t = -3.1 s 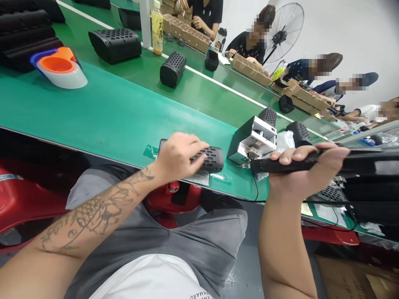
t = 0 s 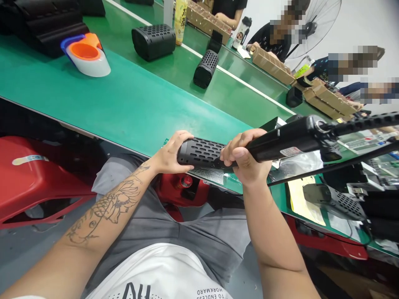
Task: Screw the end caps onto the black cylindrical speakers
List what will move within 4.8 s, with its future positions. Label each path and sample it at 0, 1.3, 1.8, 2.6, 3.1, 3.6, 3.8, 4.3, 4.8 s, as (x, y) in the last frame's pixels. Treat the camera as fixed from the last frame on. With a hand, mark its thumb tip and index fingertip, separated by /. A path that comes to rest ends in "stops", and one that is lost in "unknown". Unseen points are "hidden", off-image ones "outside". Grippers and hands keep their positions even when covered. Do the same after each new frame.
black electric screwdriver: (277, 143) (334, 148) (239, 125) (260, 133) (328, 144) (350, 152) (360, 155) outside (320, 164)
black cylindrical speaker: (206, 154) (209, 156) (203, 155) (203, 159) (246, 97) (257, 102) stops
black cylindrical speaker: (206, 69) (206, 69) (206, 69) (206, 69) (206, 69) (206, 69) (268, 49) (211, 150) (208, 157)
left hand: (189, 166)/(194, 138) (193, 169)/(194, 138) (195, 170)/(196, 138) (189, 171)/(193, 141) (233, 115)/(227, 91) (235, 90)/(221, 71) (223, 88)/(207, 69) (182, 159)/(184, 126) (182, 167)/(189, 135)
right hand: (234, 152)/(240, 151) (364, 158)/(277, 132) (213, 130)/(209, 131) (245, 149)/(225, 133) (314, 129)/(309, 140) (332, 146)/(327, 144) (334, 150)/(340, 143) (386, 202)/(365, 188) (301, 153)/(287, 153)

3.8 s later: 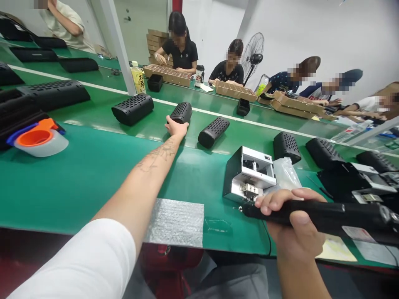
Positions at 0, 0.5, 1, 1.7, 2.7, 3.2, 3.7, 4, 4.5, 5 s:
black electric screwdriver: (324, 218) hidden (267, 267) (259, 273) (296, 225) (296, 204) (204, 279) (194, 264) (190, 264) (289, 183)
black cylindrical speaker: (181, 115) (172, 194) (178, 200) (178, 203) (181, 202) (183, 201) (184, 199) (184, 201) (181, 201) (187, 200)
left hand: (188, 127)/(169, 116) (142, 232)/(145, 185) (145, 241)/(149, 194) (146, 247)/(149, 196) (151, 240)/(146, 200) (154, 237)/(148, 201) (156, 237)/(152, 200) (156, 238)/(153, 200) (156, 235)/(149, 202) (156, 231)/(148, 203)

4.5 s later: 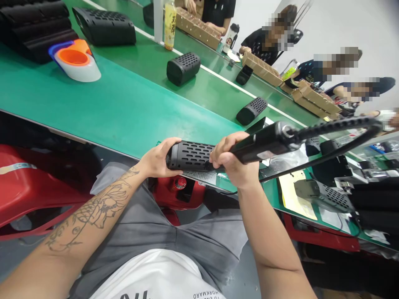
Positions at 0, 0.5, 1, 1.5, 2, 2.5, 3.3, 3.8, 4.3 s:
black electric screwdriver: (254, 146) (305, 142) (305, 152) (225, 128) (212, 137) (320, 126) (325, 163) (288, 149) (279, 153)
black cylindrical speaker: (195, 156) (201, 157) (199, 157) (195, 156) (194, 157) (202, 160) (198, 155) stops
left hand: (179, 170)/(182, 141) (178, 168)/(181, 141) (181, 169)/(183, 141) (184, 171)/(185, 142) (184, 170)/(184, 143) (199, 205)/(197, 185) (200, 170)/(211, 143) (203, 170)/(210, 143) (204, 170)/(210, 142)
right hand: (217, 156)/(223, 152) (303, 123)/(299, 137) (286, 144)/(268, 140) (183, 131)/(200, 132) (169, 155)/(190, 152) (304, 107)/(299, 123) (308, 151)/(293, 154) (258, 143)/(261, 146) (244, 154)/(249, 157)

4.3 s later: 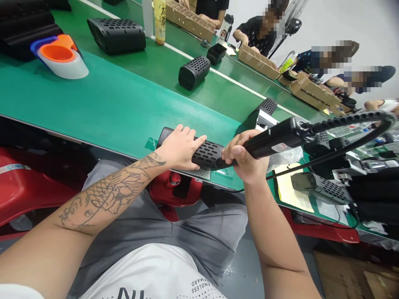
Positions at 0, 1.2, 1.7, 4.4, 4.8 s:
black electric screwdriver: (265, 144) (283, 133) (242, 130) (191, 124) (304, 121)
black cylindrical speaker: (192, 150) (188, 155) (182, 153) hidden (196, 142)
left hand: (197, 165)/(203, 137) (200, 142)/(188, 142) (200, 142)/(189, 145) unknown
right hand: (229, 145)/(238, 149) (252, 125)/(249, 128) (203, 132)/(219, 136) (143, 141)/(170, 137) (288, 105)/(288, 117)

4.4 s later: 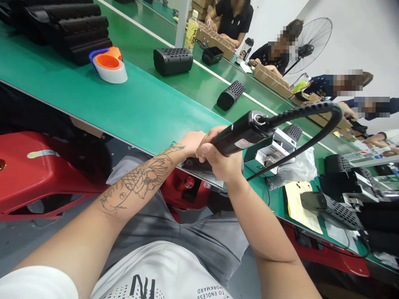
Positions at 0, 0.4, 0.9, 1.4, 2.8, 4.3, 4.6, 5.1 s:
black electric screwdriver: (236, 138) (323, 143) (331, 162) (334, 165) (296, 166) (299, 153) (277, 145) (268, 151)
black cylindrical speaker: hidden (224, 151) (270, 109) (268, 120) stops
black cylindrical speaker: (231, 96) (231, 96) (231, 96) (278, 76) (211, 161) (212, 159) (208, 158) (207, 158)
right hand: (201, 148)/(208, 145) (308, 128)/(306, 137) (308, 148)/(308, 155) (311, 154)/(311, 157) (262, 167)/(264, 168) (272, 145)/(265, 146) (243, 142)/(247, 147) (232, 153)/(235, 158)

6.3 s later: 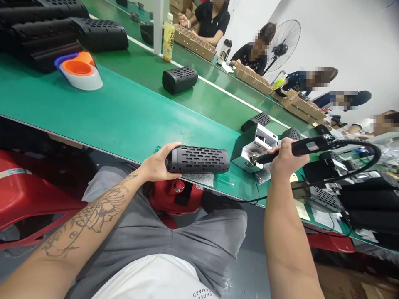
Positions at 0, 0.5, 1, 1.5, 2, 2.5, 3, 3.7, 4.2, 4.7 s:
black electric screwdriver: (294, 149) (270, 149) (215, 134) (211, 140) (306, 137) (302, 151) (280, 150) (265, 151) (299, 141) (304, 151)
black cylindrical speaker: (198, 159) (195, 161) (190, 161) (189, 161) (196, 161) (192, 157) (194, 156) (195, 156) (196, 160) (198, 161)
left hand: (177, 175)/(180, 144) (179, 176)/(182, 144) (181, 177)/(182, 144) (180, 175)/(182, 144) (197, 206)/(202, 190) (200, 173)/(211, 146) (200, 170)/(213, 147) (202, 172)/(212, 146) (212, 171)/(210, 147) (204, 155)/(193, 151)
right hand: (285, 132)/(282, 143) (261, 146)/(243, 140) (181, 138)/(197, 138) (172, 155)/(189, 152) (292, 122)/(290, 133) (290, 138)/(285, 145) (261, 145)/(257, 147) (239, 153)/(243, 155) (289, 127)/(286, 138) (286, 141)/(277, 145)

